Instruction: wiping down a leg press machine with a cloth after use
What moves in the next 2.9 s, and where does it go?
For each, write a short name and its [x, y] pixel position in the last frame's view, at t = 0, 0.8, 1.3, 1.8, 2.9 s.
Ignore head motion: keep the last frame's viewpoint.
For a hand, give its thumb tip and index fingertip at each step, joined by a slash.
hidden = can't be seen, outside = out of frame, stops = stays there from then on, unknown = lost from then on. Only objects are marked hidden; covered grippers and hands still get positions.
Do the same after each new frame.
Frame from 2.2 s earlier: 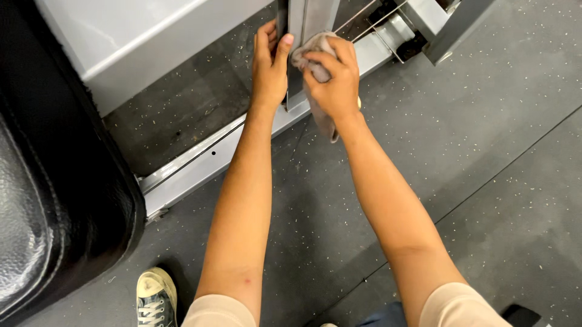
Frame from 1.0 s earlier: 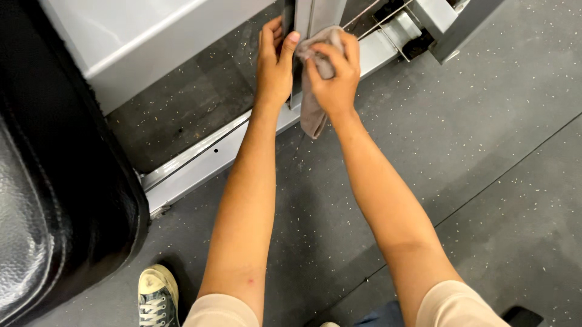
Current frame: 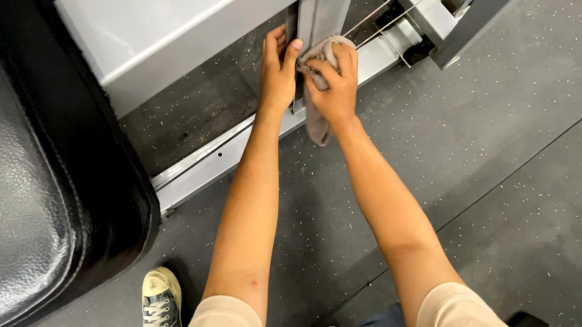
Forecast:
grey-brown cleaning cloth: [319, 80] [308, 96] [297, 110] [298, 109] [306, 114]
left hand: [296, 40]/[290, 26] [295, 39]/[289, 26] [296, 40]/[289, 27] [296, 40]/[288, 28] [292, 94]/[284, 65]
right hand: [307, 66]/[309, 61] [316, 68]/[322, 60] [311, 80]/[317, 75] [319, 73]/[322, 71] [317, 85]/[321, 81]

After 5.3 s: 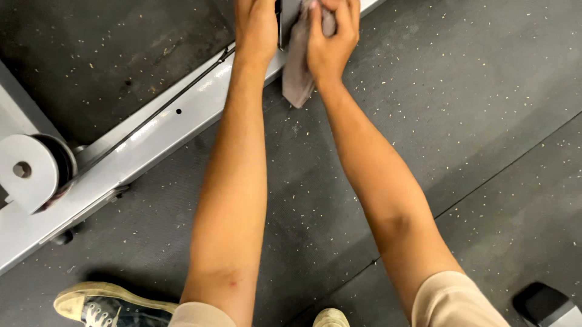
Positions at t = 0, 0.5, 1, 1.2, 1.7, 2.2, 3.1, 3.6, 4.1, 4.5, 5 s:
grey-brown cleaning cloth: [299, 55] [293, 56] [287, 52] [290, 46] [297, 40] [302, 37] [302, 42] [303, 56] [305, 50] [300, 47] [315, 95]
right hand: [315, 4]/[319, 9] [306, 6]/[310, 11] [293, 11]/[298, 5] outside outside outside outside [298, 9]/[303, 4] outside outside [346, 19]/[366, 11]

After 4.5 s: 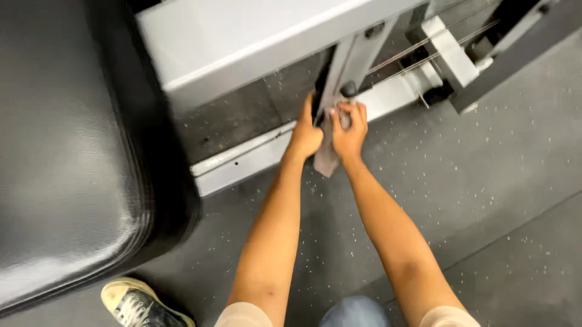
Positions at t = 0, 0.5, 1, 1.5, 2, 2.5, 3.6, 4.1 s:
grey-brown cleaning cloth: [328, 138] [336, 164] outside [93, 256] [141, 222] [148, 206] [94, 176] [122, 156]
left hand: [315, 131]/[313, 93] outside outside outside outside outside outside outside
right hand: [334, 111]/[341, 108] [355, 129]/[365, 127] [150, 280]/[163, 241] [2, 162]/outside [50, 123]/[48, 112] [62, 101]/[56, 91] outside [25, 82]/[13, 25]

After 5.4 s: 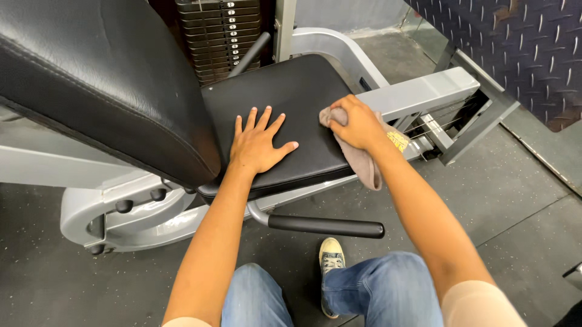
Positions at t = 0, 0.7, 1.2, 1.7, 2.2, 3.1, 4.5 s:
left hand: [298, 143]/[282, 117] [297, 142]/[284, 115] [297, 143]/[284, 117] [297, 143]/[284, 117] [297, 143]/[285, 116] [297, 144]/[284, 119] [303, 143]/[308, 144]
right hand: [332, 124]/[333, 109] [327, 117]/[329, 103] [328, 127]/[329, 112] [340, 126]/[345, 112] [341, 121]/[345, 107] [336, 132]/[337, 118] [329, 120]/[331, 107]

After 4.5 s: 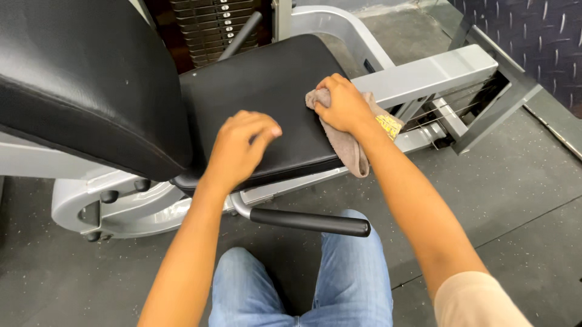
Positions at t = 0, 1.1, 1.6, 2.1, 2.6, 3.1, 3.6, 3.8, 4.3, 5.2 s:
grey-brown cleaning cloth: [346, 134] [348, 136] [345, 129] [347, 136] [349, 137] [340, 135] [330, 116] [322, 106] [320, 106] [329, 98]
left hand: [276, 131]/[282, 132] [263, 122]/[253, 103] [263, 122]/[254, 103] [262, 123]/[253, 103] [263, 122]/[254, 102] [263, 123]/[254, 103] [263, 122]/[252, 99] [264, 123]/[252, 100] [269, 117]/[248, 90] [263, 109]/[241, 83]
right hand: [316, 105]/[319, 91] [315, 107]/[318, 93] [311, 103]/[315, 89] [309, 112]/[310, 97] [316, 116]/[313, 99] [316, 132]/[311, 105] [310, 99]/[301, 82] [298, 93]/[289, 76] [298, 94]/[284, 79] [300, 90]/[302, 71]

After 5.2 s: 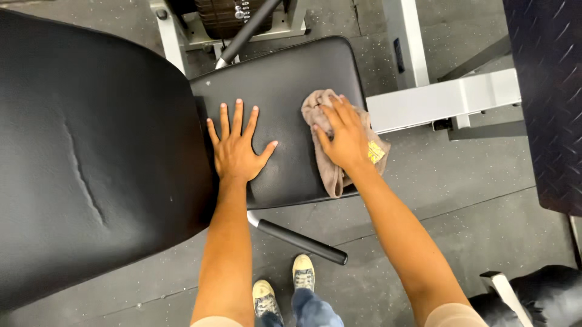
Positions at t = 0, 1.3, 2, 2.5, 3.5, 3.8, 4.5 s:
grey-brown cleaning cloth: [340, 143] [326, 155] [340, 138] [336, 139] [332, 147] [338, 128] [330, 141]
left hand: [276, 144]/[258, 109] [279, 138]/[264, 106] [280, 140]/[264, 107] [277, 138]/[261, 112] [279, 141]/[271, 113] [277, 136]/[269, 117] [277, 134]/[268, 105]
right hand: [315, 125]/[321, 106] [314, 134]/[319, 115] [329, 116]/[335, 99] [322, 118]/[327, 101] [317, 127]/[320, 105] [320, 108]/[327, 88] [310, 120]/[315, 99]

